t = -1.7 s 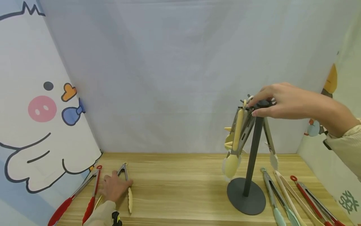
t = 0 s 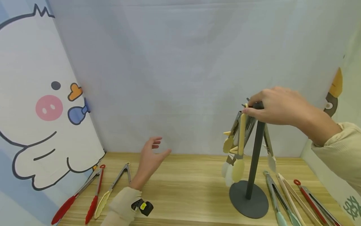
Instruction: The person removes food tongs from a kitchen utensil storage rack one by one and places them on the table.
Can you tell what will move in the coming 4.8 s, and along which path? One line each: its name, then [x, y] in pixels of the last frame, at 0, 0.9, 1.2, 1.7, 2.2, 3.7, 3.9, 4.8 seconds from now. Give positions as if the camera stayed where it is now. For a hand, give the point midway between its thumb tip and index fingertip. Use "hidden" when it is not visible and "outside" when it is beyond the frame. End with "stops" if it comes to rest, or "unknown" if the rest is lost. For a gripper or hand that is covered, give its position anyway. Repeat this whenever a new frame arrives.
yellow-tipped steel tongs: [239, 139] [239, 139] [239, 139] [239, 139] [237, 143] [227, 146] [221, 146] [204, 147]

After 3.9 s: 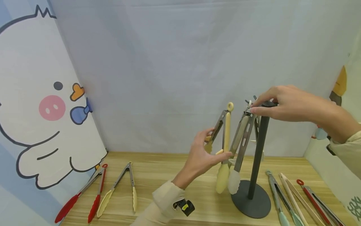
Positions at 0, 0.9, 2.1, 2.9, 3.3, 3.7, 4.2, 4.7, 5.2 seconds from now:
yellow-tipped steel tongs: [223, 144] [206, 145] [185, 152] [175, 156] [171, 159] [167, 165] [166, 169] [164, 172] [162, 174]
left hand: [218, 138] [203, 139] [183, 144] [173, 148] [170, 150] [167, 154] [166, 158] [164, 162] [163, 165]

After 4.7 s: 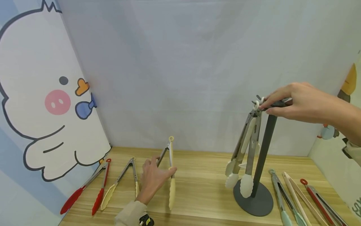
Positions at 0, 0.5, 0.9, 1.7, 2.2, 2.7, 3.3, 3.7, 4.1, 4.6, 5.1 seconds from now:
yellow-tipped steel tongs: [167, 168] [165, 171] [164, 173] [163, 175] [162, 176] [160, 178] [161, 178] [162, 177] [162, 177] [158, 180] [158, 180]
left hand: [167, 158] [166, 161] [164, 164] [164, 165] [162, 165] [160, 166] [161, 167] [161, 166] [162, 168] [167, 164] [174, 159]

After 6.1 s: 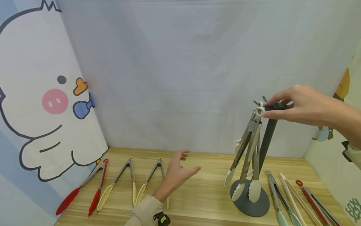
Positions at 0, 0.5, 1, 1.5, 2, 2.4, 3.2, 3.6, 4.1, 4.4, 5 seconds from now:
white-tipped steel tongs: [244, 154] [244, 154] [244, 154] [244, 154] [244, 154] [244, 154] [240, 158] [236, 158] [226, 158] [217, 162] [205, 164]
left hand: [193, 156] [200, 159] [210, 158] [221, 154] [230, 156] [236, 160] [238, 161] [236, 160] [225, 161] [218, 162] [206, 161]

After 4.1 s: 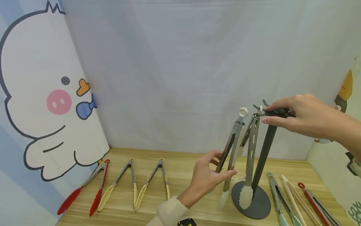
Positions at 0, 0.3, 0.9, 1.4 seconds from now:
white-tipped steel tongs: [229, 157] [221, 159] [208, 162] [198, 167]
left hand: [226, 160] [220, 162] [207, 161] [199, 163]

